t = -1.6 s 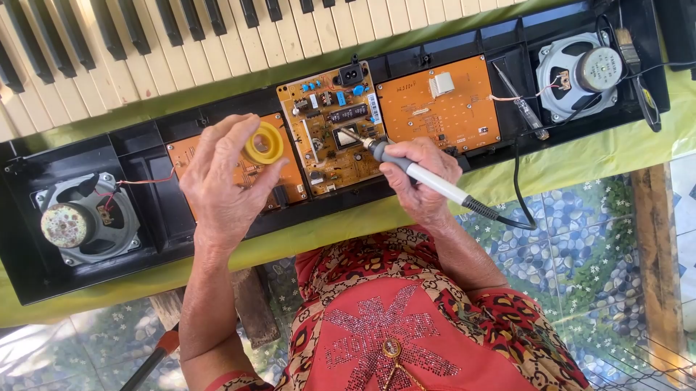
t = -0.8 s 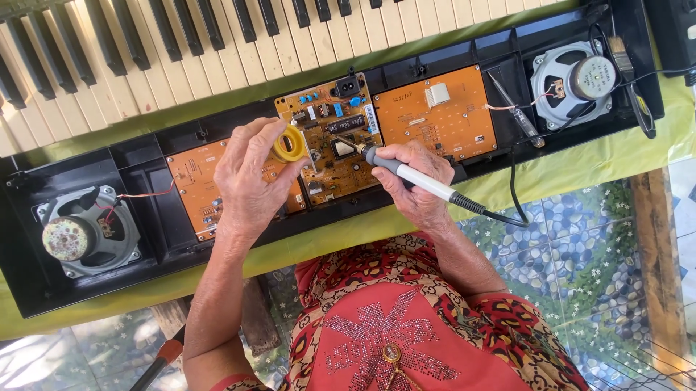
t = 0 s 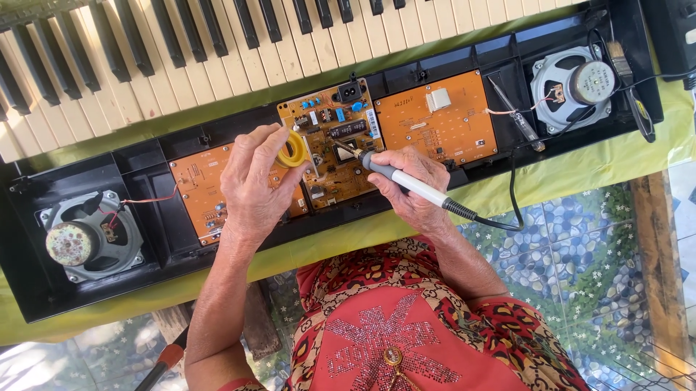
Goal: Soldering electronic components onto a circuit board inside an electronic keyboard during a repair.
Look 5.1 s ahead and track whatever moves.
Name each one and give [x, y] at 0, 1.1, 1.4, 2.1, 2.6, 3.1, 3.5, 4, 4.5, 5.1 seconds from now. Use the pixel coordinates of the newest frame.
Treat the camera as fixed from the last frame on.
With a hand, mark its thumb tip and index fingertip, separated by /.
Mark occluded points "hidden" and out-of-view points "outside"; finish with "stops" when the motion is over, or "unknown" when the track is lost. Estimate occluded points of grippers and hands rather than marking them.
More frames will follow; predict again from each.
white and grey soldering iron: [396, 175] [394, 161] [405, 158] [384, 138] [378, 136] [378, 139] [374, 141] [374, 144] [376, 149] [360, 159]
yellow solder wire spool: [291, 150] [292, 146] [289, 136] [289, 114] [287, 112] [288, 114] [292, 113] [291, 113] [291, 113] [292, 107]
left hand: [305, 156]/[287, 131] [305, 149]/[290, 127] [301, 142]/[290, 116] [294, 121]/[297, 90] [295, 119]/[292, 89] [298, 120]/[293, 91] [300, 119]/[297, 91] [300, 119]/[296, 91] [296, 119]/[295, 90] [300, 118]/[299, 107]
right hand: [369, 170]/[374, 159] [366, 155]/[375, 142] [379, 151]/[385, 140] [357, 136]/[363, 123] [353, 138]/[358, 122] [353, 139]/[360, 124] [349, 138]/[352, 123] [349, 142]/[351, 128] [351, 145]/[352, 132] [336, 156]/[334, 146]

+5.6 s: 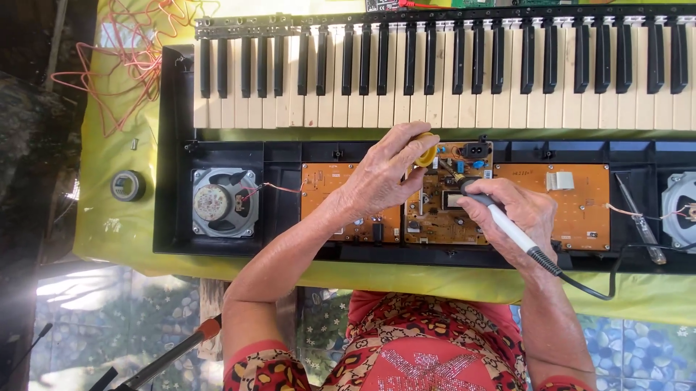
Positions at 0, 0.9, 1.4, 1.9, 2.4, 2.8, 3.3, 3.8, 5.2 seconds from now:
white and grey soldering iron: [492, 210] [580, 221] [565, 215] [557, 218] [543, 215] [541, 215] [538, 217] [541, 218] [553, 218]
yellow solder wire spool: [425, 151] [429, 141] [482, 158] [463, 156] [464, 158] [462, 159] [462, 159] [463, 159] [467, 165]
left hand: [422, 165]/[437, 139] [434, 155]/[436, 135] [483, 173]/[489, 157] [461, 167]/[468, 159] [464, 169]/[469, 161] [462, 171]/[467, 163] [464, 171]/[465, 161] [466, 171]/[467, 162] [469, 179]/[468, 169]
right hand: [462, 199]/[469, 187] [562, 210]/[558, 202] [546, 201]/[552, 199] [536, 203]/[543, 201] [522, 204]/[530, 200] [520, 204]/[528, 201] [518, 207]/[527, 201] [521, 206]/[528, 202] [535, 202]/[540, 203]

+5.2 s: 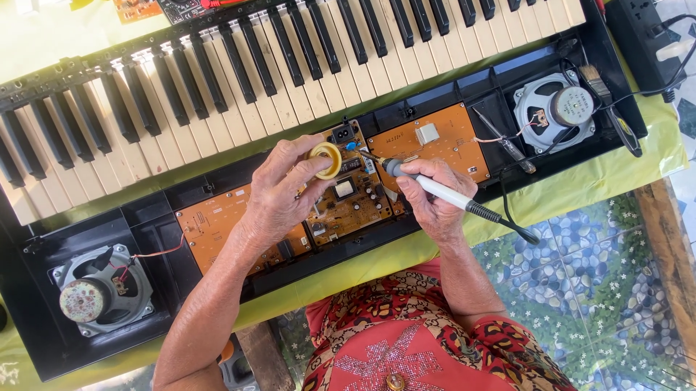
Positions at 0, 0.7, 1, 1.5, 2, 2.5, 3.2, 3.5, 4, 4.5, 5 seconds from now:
white and grey soldering iron: [420, 179] [418, 179] [416, 178] [416, 177] [433, 167] [420, 155] [435, 156] [435, 155] [430, 155] stops
yellow solder wire spool: [324, 161] [324, 160] [326, 162] [324, 162] [308, 154] [298, 144] [289, 138] stops
left hand: [334, 173]/[326, 165] [331, 171]/[326, 164] [334, 173]/[329, 167] [332, 172]/[326, 166] [321, 163]/[312, 153] [311, 155]/[301, 145] [304, 147]/[292, 137] stops
right hand: [400, 171]/[405, 169] [396, 171]/[402, 168] [395, 171]/[402, 168] [395, 169]/[402, 167] [412, 157]/[417, 154] [398, 152]/[404, 145] [414, 145]/[412, 144] [418, 144]/[416, 141] [413, 144]/[411, 144] stops

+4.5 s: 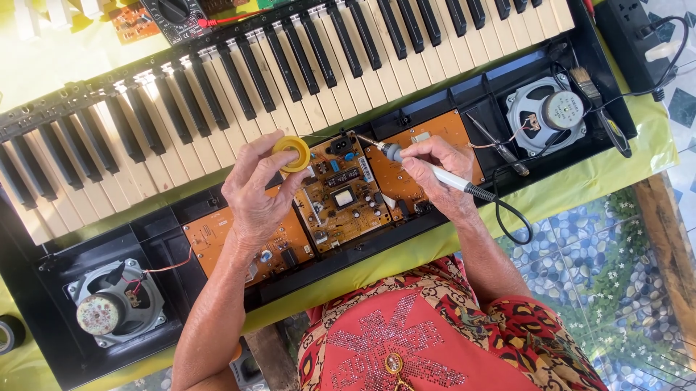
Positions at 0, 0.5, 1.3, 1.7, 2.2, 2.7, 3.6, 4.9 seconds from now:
white and grey soldering iron: [423, 166] [426, 169] [424, 165] [432, 170] [375, 205] [346, 176] [337, 186] [333, 181]
yellow solder wire spool: [290, 154] [290, 155] [292, 156] [284, 157] [243, 179] [246, 182] [236, 182] [248, 183]
left hand: [305, 163]/[295, 156] [306, 163]/[295, 156] [308, 162]/[296, 154] [300, 165]/[287, 157] [260, 183]/[245, 175] [261, 188]/[250, 185] [248, 187]/[238, 187] [258, 189]/[249, 187]
right hand: [406, 155]/[405, 154] [408, 158]/[409, 157] [407, 151]/[408, 152] [413, 169]/[418, 162] [352, 200]/[353, 190] [324, 185]/[321, 167] [313, 190]/[316, 187] [311, 186]/[313, 180]

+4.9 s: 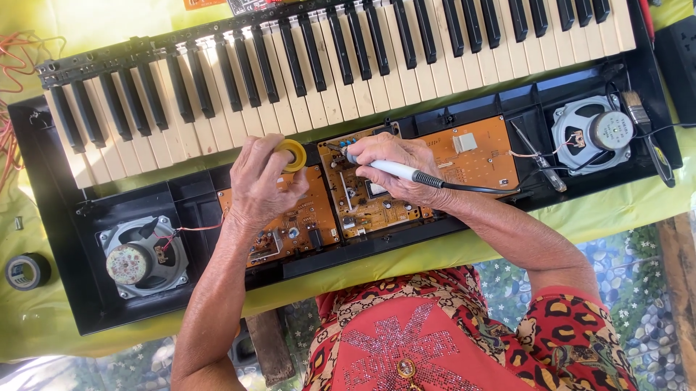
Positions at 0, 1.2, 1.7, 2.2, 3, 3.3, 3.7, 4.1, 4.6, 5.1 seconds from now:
white and grey soldering iron: [378, 164] [386, 158] [394, 220] [380, 231] [375, 239] [375, 250] [372, 256] [374, 251] [371, 256] [371, 259]
yellow solder wire spool: [289, 156] [283, 187] [275, 253] [275, 257] [275, 258] [275, 258] [273, 258] [272, 256] [273, 252] [267, 253]
left hand: [298, 164]/[290, 161] [295, 192]/[284, 191] [292, 255]/[279, 251] [293, 256]/[270, 251] [293, 255]/[268, 250] [293, 256]/[269, 249] [292, 255]/[268, 248] [289, 253]/[269, 250] stops
right hand: [355, 166]/[359, 160] [364, 161]/[367, 154] [371, 225]/[372, 216] [360, 235]/[361, 226] [356, 242]/[355, 235] [358, 248]/[358, 251] [355, 253]/[357, 257] [357, 251]/[357, 253] [356, 257]/[356, 261] [358, 257]/[360, 263]

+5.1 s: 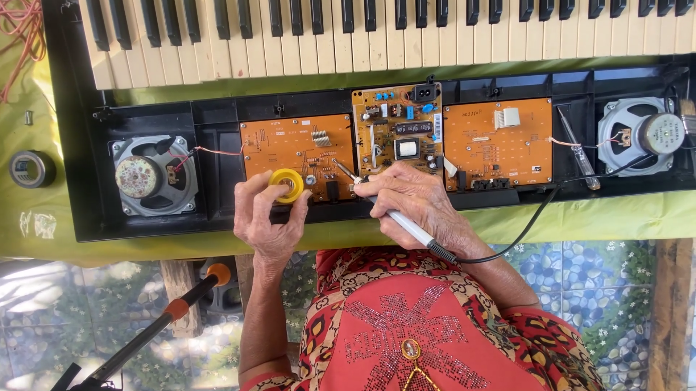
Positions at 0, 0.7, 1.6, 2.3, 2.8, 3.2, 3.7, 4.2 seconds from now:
white and grey soldering iron: [391, 212] [397, 205] [393, 204] [392, 201] [389, 206] [390, 205] [406, 197] [407, 198]
right hand: [379, 208]/[380, 214] [380, 203]/[371, 199] [376, 203]/[377, 200] [364, 196]/[355, 191] [364, 197]/[358, 199] [365, 196]/[358, 200] [385, 181]/[381, 184] [386, 184]/[381, 187]

